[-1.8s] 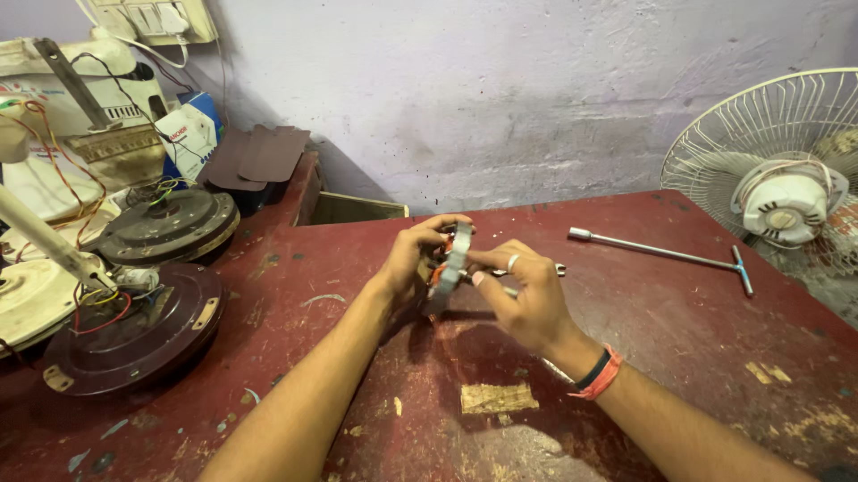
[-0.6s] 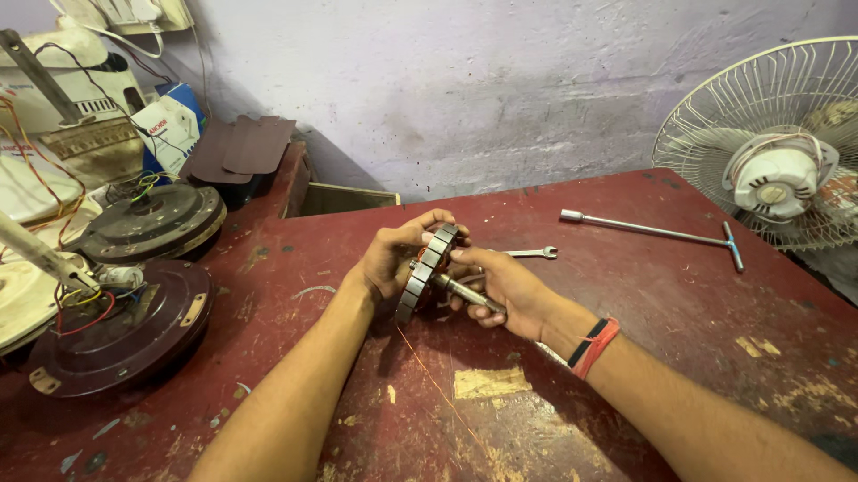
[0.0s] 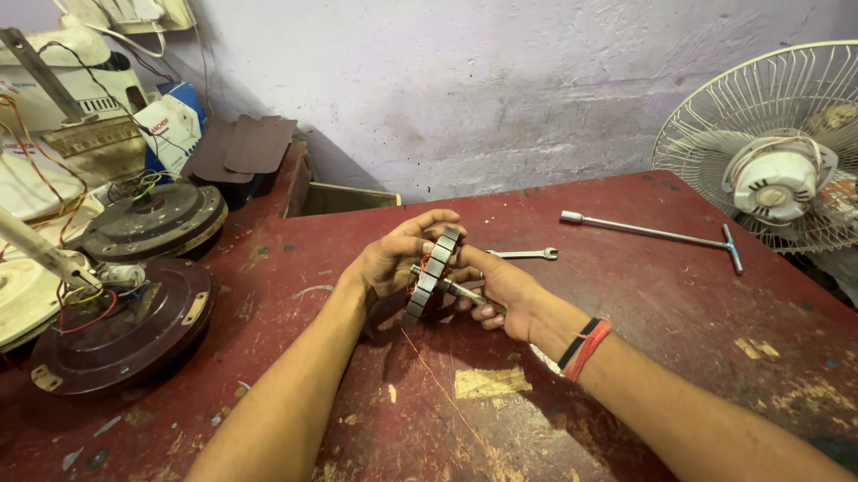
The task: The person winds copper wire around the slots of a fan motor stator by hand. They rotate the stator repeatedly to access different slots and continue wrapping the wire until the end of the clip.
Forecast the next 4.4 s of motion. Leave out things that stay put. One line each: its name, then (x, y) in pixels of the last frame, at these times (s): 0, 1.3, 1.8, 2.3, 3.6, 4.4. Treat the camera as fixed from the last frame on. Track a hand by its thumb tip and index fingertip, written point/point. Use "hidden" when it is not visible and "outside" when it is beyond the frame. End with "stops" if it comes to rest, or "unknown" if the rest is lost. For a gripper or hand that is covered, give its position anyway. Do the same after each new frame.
black fan motor stator with copper coils: (430, 276) (445, 276) (446, 258) stops
thin copper wire strand: (434, 379) (440, 333) (453, 296) (463, 287) (459, 282) (463, 268)
left hand: (428, 248)/(455, 218) (437, 242)/(454, 216) (437, 212)/(442, 216) (441, 221)/(451, 202) (456, 233)/(457, 220) (439, 235)/(455, 239)
right hand: (459, 251)/(452, 284) (490, 234)/(482, 252) (483, 239)/(487, 225) (464, 280)/(465, 277) (464, 290)/(467, 296) (468, 274)/(475, 280)

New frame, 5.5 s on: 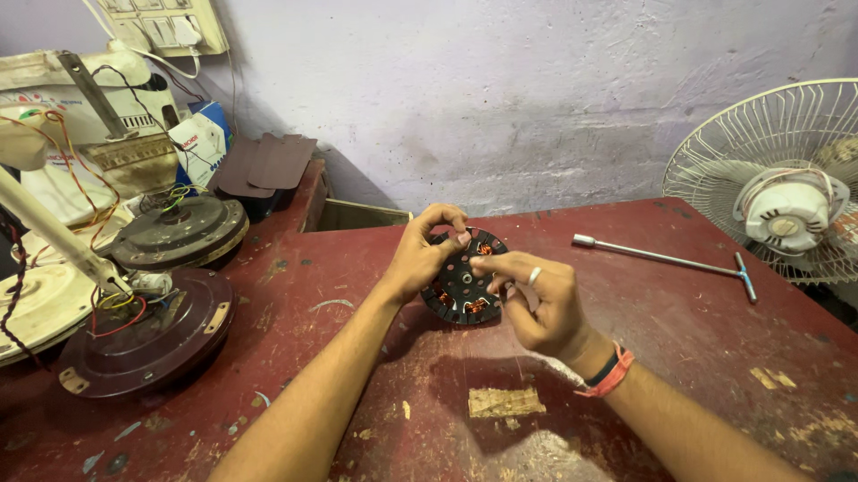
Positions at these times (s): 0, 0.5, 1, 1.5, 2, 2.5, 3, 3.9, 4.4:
thin copper wire strand: (501, 292) (517, 305) (517, 307) (519, 321) (512, 326) (519, 326) (515, 341) (497, 351) (442, 337)
left hand: (470, 238)/(461, 234) (469, 242)/(479, 227) (474, 249)/(479, 223) (469, 248)/(473, 236) (465, 245)/(474, 241) (463, 243)/(470, 248) stops
right hand: (512, 284)/(480, 261) (503, 248)/(492, 229) (500, 249)/(499, 242) (499, 249)/(503, 248) (480, 257)/(487, 250) (485, 247)/(491, 244) (473, 257)/(478, 253) (457, 291)/(465, 289) (445, 378)/(434, 371)

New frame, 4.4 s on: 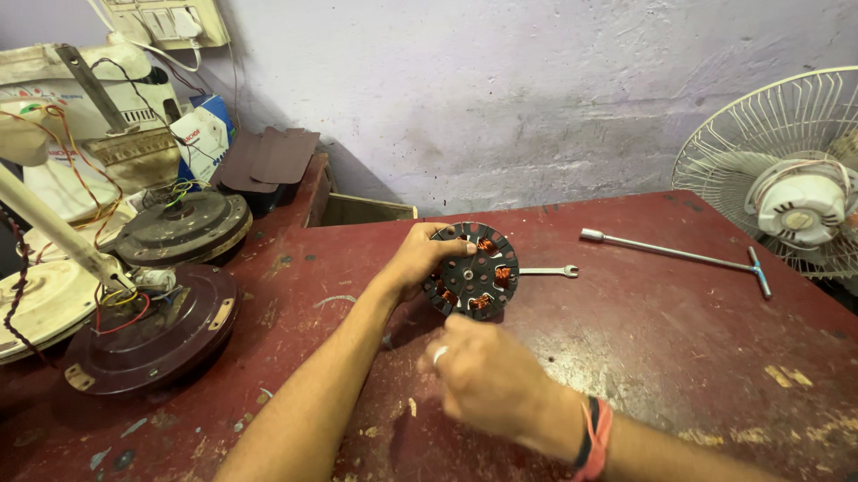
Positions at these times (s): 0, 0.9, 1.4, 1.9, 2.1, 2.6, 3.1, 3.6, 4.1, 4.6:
thin copper wire strand: (442, 335) (477, 280) (459, 304) (459, 320) (454, 322) (468, 309) (464, 297) (424, 318) (534, 220) (537, 222)
left hand: (471, 248)/(475, 246) (478, 249)/(480, 220) (481, 249)/(479, 228) (478, 249)/(476, 233) (469, 242)/(476, 234) (464, 239)/(464, 218) (455, 264)/(485, 244) (460, 258)/(483, 245) (469, 239)/(477, 233) (473, 235)/(457, 224)
right hand: (446, 375)/(434, 369) (483, 270)/(480, 260) (442, 367)/(420, 360) outside (449, 469)/(417, 451) (480, 270)/(494, 267) (464, 322)/(462, 327) (427, 356)/(428, 353) (539, 229)/(546, 254) (540, 231)/(540, 251)

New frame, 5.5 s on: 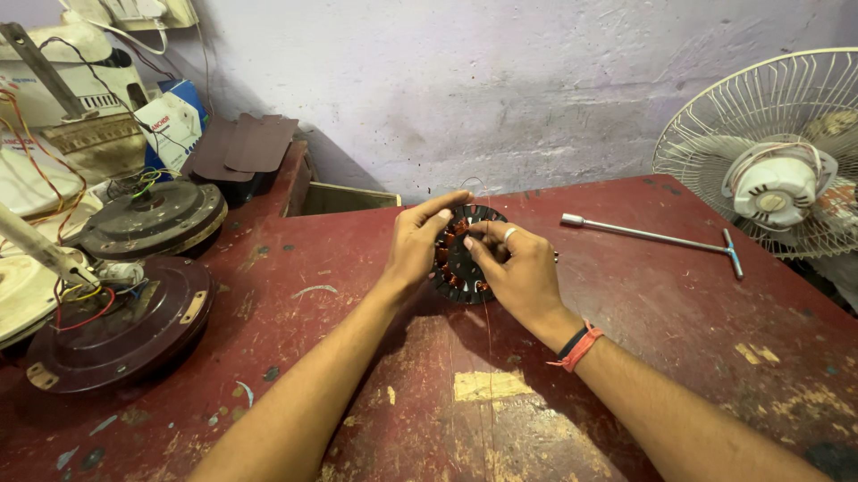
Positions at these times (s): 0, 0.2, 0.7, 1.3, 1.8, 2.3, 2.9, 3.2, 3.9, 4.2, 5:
thin copper wire strand: (484, 297) (486, 300) (497, 310) (494, 309) (501, 310) (501, 320) (465, 326) (470, 330) (454, 313) (466, 327) (442, 321)
left hand: (445, 214)/(467, 193) (451, 210)/(467, 193) (451, 213)/(466, 194) (447, 215)/(476, 195) (457, 220)/(471, 217) (462, 222)/(466, 223) (451, 223)/(453, 226) (449, 220)/(450, 225) (456, 220)/(454, 225) (456, 228)/(456, 232) (455, 229)/(456, 227)
right hand: (468, 242)/(473, 224) (470, 242)/(473, 223) (475, 231)/(479, 224) (480, 232)/(482, 228) (495, 226)/(486, 238) (489, 234)/(483, 258) (458, 269)/(463, 270) (458, 264)/(465, 272) (447, 283)/(472, 299) (458, 269)/(478, 286) (422, 321)/(443, 328)

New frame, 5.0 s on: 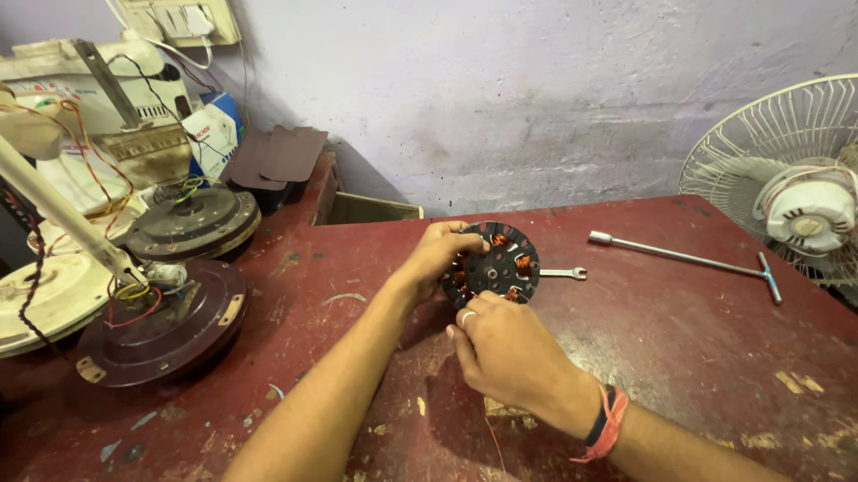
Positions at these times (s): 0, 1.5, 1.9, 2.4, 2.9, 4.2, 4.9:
thin copper wire strand: (469, 335) (479, 328) (475, 337) (479, 332) (475, 326) (492, 301) (466, 319)
left hand: (482, 244)/(483, 242) (488, 245)/(496, 230) (498, 252)/(505, 233) (499, 253)/(505, 233) (484, 244)/(495, 234) (494, 238)/(496, 233) (496, 243)/(490, 224)
right hand: (449, 334)/(470, 342) (518, 250)/(528, 249) (508, 249)/(511, 222) (516, 258)/(512, 228) (523, 265)/(515, 223) (507, 260)/(506, 251) (429, 400)/(429, 405)

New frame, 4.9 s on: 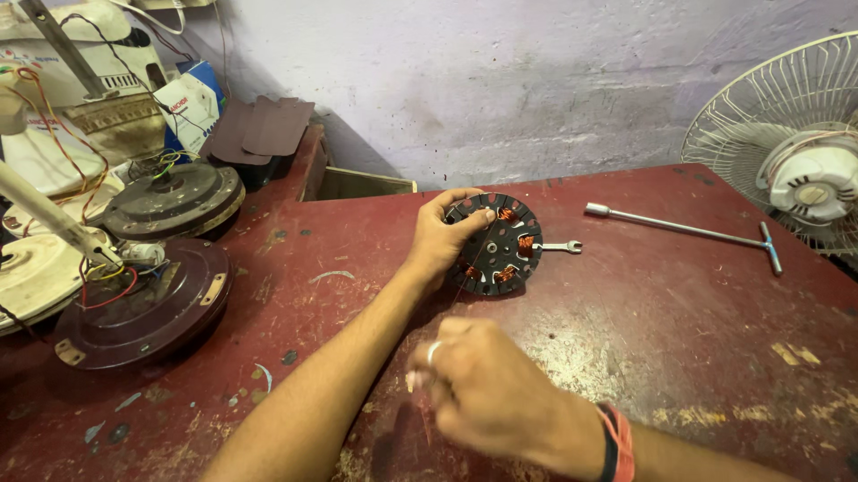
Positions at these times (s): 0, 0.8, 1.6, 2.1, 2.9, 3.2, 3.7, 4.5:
thin copper wire strand: (459, 295) (475, 279) (471, 270) (456, 274) (499, 262) (488, 268) (486, 313) (513, 233)
left hand: (490, 215)/(484, 196) (483, 212)/(484, 205) (480, 210)/(481, 203) (482, 210)/(481, 204) (485, 212)/(482, 206) (460, 211)/(465, 178) (461, 221)/(493, 217) (490, 234)/(488, 222)
right hand: (422, 379)/(422, 384) (502, 240)/(493, 225) (502, 232)/(488, 225) (492, 236)/(489, 225) (405, 476)/(411, 471) (494, 254)/(490, 257) (479, 276)/(495, 280) (515, 208)/(511, 210)

